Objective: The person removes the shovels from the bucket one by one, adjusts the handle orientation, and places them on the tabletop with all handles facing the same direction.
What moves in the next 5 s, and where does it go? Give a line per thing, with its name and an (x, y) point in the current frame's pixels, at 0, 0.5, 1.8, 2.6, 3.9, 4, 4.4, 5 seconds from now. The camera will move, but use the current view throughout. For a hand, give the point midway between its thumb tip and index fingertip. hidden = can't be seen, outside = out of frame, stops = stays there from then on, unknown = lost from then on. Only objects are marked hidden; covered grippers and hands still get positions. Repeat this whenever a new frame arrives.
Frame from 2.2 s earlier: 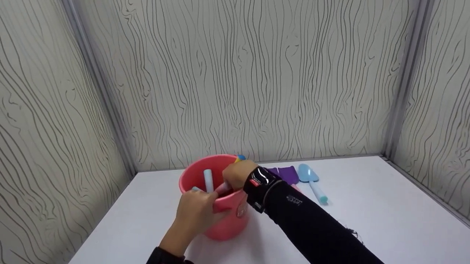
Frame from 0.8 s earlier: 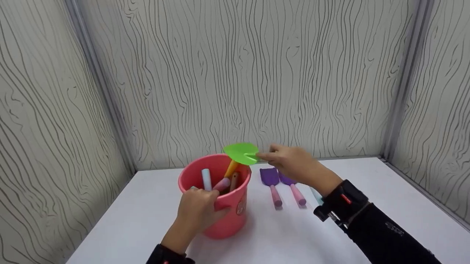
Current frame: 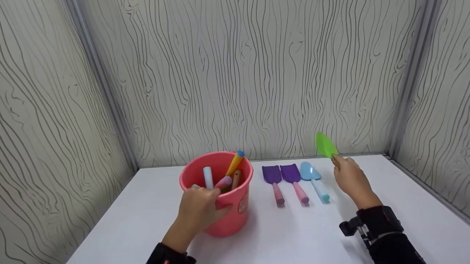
green pointed shovel with wooden handle: (330, 152) (337, 164) hidden (338, 183) (333, 177) stops
right hand: (340, 168) (347, 178) unknown

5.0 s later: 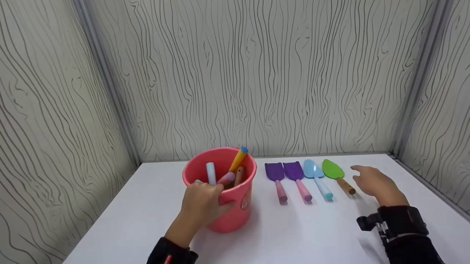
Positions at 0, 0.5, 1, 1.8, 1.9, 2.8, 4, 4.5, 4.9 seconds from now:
purple shovel with pink handle: (226, 179) (226, 179) (226, 179) hidden hidden hidden (254, 152) (327, 126) (361, 150)
right hand: (358, 179) (345, 161) (285, 180) (229, 190) (230, 189) (239, 179) (277, 166) (343, 143) (372, 163)

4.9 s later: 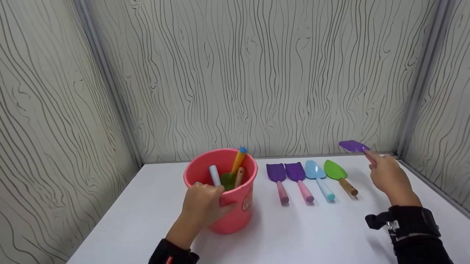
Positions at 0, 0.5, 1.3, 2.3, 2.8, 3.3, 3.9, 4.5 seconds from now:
purple shovel with pink handle: (363, 150) (367, 172) (365, 175) stops
right hand: (374, 164) (377, 182) (376, 188) unknown

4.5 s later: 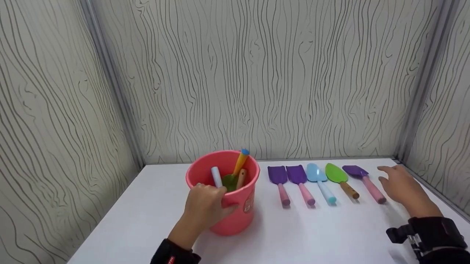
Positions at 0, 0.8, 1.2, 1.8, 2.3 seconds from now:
right hand: (384, 179) (246, 177) (244, 190) (243, 193) unknown

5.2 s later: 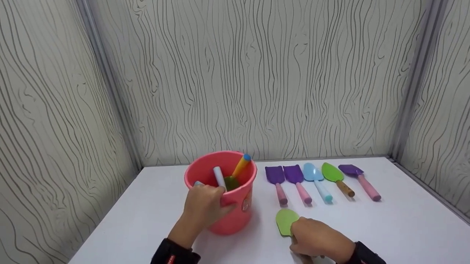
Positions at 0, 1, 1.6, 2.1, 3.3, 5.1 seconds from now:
right hand: (303, 257) (302, 256) (300, 250) (296, 244) (290, 206) (256, 178)

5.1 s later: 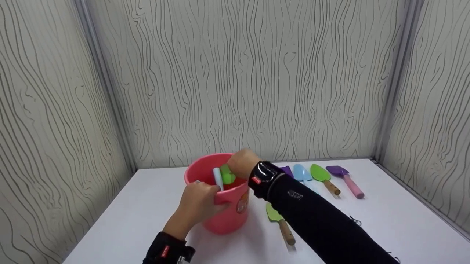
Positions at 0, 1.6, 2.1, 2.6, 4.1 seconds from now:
green shovel with yellow handle: (229, 173) hidden hidden hidden (306, 219)

